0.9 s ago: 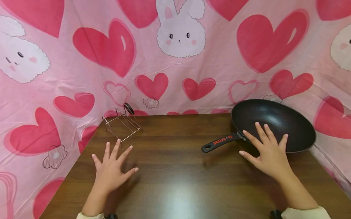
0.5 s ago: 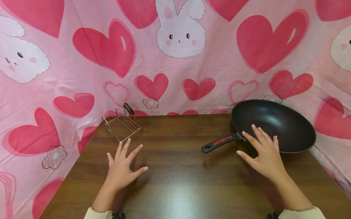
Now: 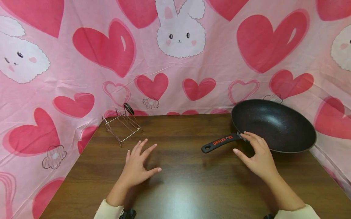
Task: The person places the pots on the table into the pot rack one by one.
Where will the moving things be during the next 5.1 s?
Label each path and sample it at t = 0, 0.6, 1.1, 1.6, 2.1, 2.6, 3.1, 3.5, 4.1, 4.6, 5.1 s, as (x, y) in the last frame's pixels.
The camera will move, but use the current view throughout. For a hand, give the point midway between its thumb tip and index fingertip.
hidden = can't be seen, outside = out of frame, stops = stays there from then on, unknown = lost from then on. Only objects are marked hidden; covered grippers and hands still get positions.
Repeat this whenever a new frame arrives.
black wok with long handle: (273, 126) (273, 126) (273, 126) (273, 126) (272, 126) (269, 125) (267, 126) (268, 123) (275, 105) (259, 99) (249, 96)
left hand: (158, 158) (174, 159) (185, 158) (199, 153) (209, 148) (214, 158) (219, 168) (219, 174) (225, 164) (216, 163) (216, 171)
right hand: (240, 144) (239, 146) (236, 148) (232, 145) (235, 136) (233, 140) (236, 146) (235, 149) (233, 144) (223, 142) (217, 147)

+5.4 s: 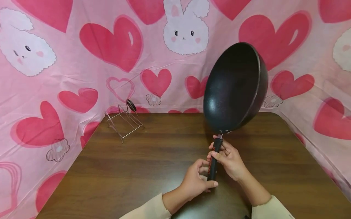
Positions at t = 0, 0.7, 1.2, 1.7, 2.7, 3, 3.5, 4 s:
black wok with long handle: (235, 88) (196, 81) (171, 72) (134, 68) (94, 82) (97, 94) (105, 101) (104, 104)
left hand: (216, 176) (204, 171) (191, 160) (176, 151) (149, 150) (150, 155) (150, 158) (150, 158)
right hand: (213, 146) (195, 143) (178, 133) (159, 129) (128, 133) (129, 139) (130, 141) (134, 141)

